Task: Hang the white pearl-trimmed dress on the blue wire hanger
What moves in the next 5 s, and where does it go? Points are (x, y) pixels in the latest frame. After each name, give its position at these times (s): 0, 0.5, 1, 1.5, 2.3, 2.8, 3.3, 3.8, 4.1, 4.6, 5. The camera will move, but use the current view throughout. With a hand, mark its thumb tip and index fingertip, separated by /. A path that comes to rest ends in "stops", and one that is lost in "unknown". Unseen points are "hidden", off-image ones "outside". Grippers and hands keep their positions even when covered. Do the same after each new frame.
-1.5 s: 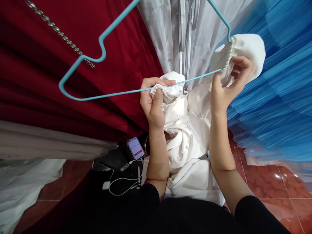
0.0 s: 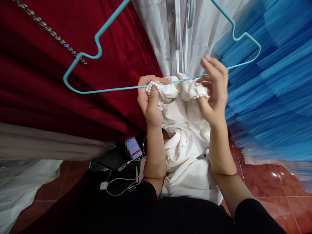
white pearl-trimmed dress: (185, 129) (184, 131) (179, 131) (179, 132) (179, 131) (179, 130) (179, 129) (181, 132) (182, 131) (188, 125) (187, 127)
blue wire hanger: (173, 82) (182, 84) (180, 84) (182, 84) (180, 86) (180, 84) (178, 83) (173, 82) (172, 85) stops
left hand: (152, 83)/(158, 82) (152, 90)/(143, 83) (98, 86)/(85, 83) (74, 77)/(65, 68) (52, 65)/(54, 48) unknown
right hand: (199, 92)/(200, 64) (194, 86)/(186, 82) (193, 88)/(186, 82) (193, 88)/(187, 83) (191, 90)/(184, 82) (190, 89)/(185, 83) (189, 88)/(184, 82) (188, 88)/(181, 79) (207, 89)/(213, 72) (298, 35)/(306, 25) (241, 42)/(238, 36)

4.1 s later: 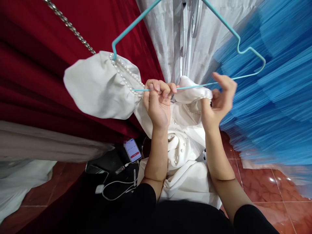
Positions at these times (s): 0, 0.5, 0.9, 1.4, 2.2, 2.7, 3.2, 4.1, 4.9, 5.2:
white pearl-trimmed dress: (184, 133) (189, 128) (189, 129) (191, 129) (185, 129) (184, 131) (186, 131) (183, 133) (186, 132) (187, 129)
blue wire hanger: (176, 88) (177, 88) (176, 87) (177, 86) (182, 89) (183, 86) (183, 88) (182, 88) (181, 88) (176, 88)
left hand: (151, 79)/(159, 91) (147, 77)/(154, 90) (146, 78)/(154, 90) (148, 77)/(154, 89) (156, 80)/(160, 88) (154, 89)/(169, 95) (134, 80)/(126, 47) (122, 101)/(120, 100) (155, 87)/(156, 88) (149, 85)/(154, 87)
right hand: (209, 93)/(216, 78) (291, 48)/(298, 41) (242, 52)/(239, 47) (222, 76)/(229, 51) (231, 76)/(206, 97) (230, 82)/(204, 93) (232, 81)/(208, 93) (239, 81)/(207, 93) (228, 85)/(202, 85) (256, 85)/(254, 80)

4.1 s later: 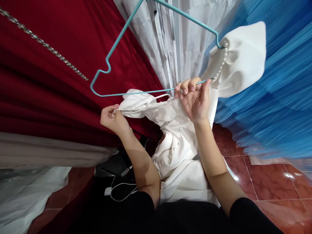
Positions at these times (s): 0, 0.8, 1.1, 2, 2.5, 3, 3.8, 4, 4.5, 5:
white pearl-trimmed dress: (179, 133) (174, 132) (175, 129) (178, 127) (175, 130) (172, 130) (172, 133) (171, 135) (171, 133) (175, 131)
blue wire hanger: (167, 90) (164, 90) (161, 91) (155, 91) (160, 90) (165, 90) (166, 90) (169, 90) (169, 91) (171, 89)
left hand: (118, 107)/(116, 107) (139, 92)/(143, 92) (134, 91)/(140, 92) (126, 91)/(133, 93) (131, 91)/(137, 92) (147, 99)/(151, 95) (87, 96)/(81, 88) (81, 92)/(78, 80) (91, 67)/(99, 53) (103, 73)/(110, 62)
right hand: (218, 77)/(192, 92) (207, 82)/(185, 85) (229, 80)/(224, 76) (242, 66)/(242, 64) (218, 88)/(218, 83) (181, 89)/(176, 88) (183, 92)/(178, 88) (184, 92)/(179, 89) (184, 92)/(177, 89) (182, 90)/(177, 89)

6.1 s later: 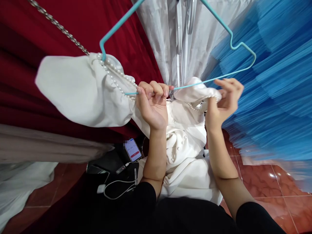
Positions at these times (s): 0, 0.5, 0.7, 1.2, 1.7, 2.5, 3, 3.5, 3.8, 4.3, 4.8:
left hand: (135, 82)/(150, 100) (131, 79)/(145, 98) (128, 78)/(144, 98) (130, 79)/(147, 98) (143, 77)/(152, 95) (157, 94)/(172, 97) (133, 77)/(124, 47) (88, 74)/(88, 61) (115, 104)/(108, 102) (167, 97)/(159, 81) (158, 91)/(157, 89)
right hand: (215, 96)/(216, 83) (281, 52)/(289, 50) (269, 61)/(273, 60) (231, 62)/(228, 43) (185, 93)/(185, 79) (218, 84)/(202, 89) (219, 81)/(200, 88) (219, 79)/(204, 88) (218, 80)/(203, 89) (218, 80)/(202, 87) (209, 86)/(194, 80)

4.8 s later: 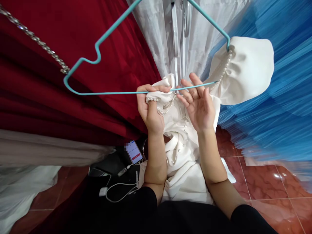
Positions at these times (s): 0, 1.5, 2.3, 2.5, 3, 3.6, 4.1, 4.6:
blue wire hanger: (168, 90) (180, 86) (184, 89) (185, 88) (184, 88) (183, 88) (180, 87) (183, 88)
left hand: (156, 94)/(155, 92) (162, 91)/(159, 89) (126, 95)/(123, 91) (91, 86)/(89, 79) (81, 92)/(61, 79) (81, 72)/(81, 55) (101, 64)/(104, 49) (109, 63)/(113, 39)
right hand: (207, 88)/(192, 82) (211, 84)/(204, 75) (217, 78)/(205, 77) (220, 78)/(204, 78) (216, 81)/(205, 79) (215, 83)/(203, 81) (211, 82)/(203, 81) (212, 81)/(203, 80)

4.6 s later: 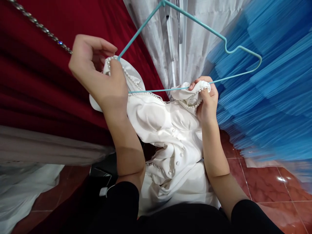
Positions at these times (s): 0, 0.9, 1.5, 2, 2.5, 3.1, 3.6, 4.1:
white pearl-trimmed dress: (175, 135) (179, 133) (185, 127) (183, 126) (181, 128) (178, 131) (172, 130) (174, 132)
blue wire hanger: (178, 89) (177, 86) (173, 89) (171, 89) (171, 89) (175, 92) (171, 90) (169, 89)
left hand: (112, 68)/(116, 47) (159, 90)/(159, 78) (149, 86)/(154, 91) (149, 85)/(153, 92) (150, 86)/(152, 90) (153, 91)/(158, 91) (142, 85)/(116, 65) (99, 61)/(106, 57)
right hand: (203, 83)/(197, 82) (200, 82)/(196, 80) (249, 72)/(249, 72) (228, 44)/(231, 50) (200, 88)/(200, 92) (209, 87)/(188, 92) (208, 84)/(185, 84) (207, 84)/(183, 82)

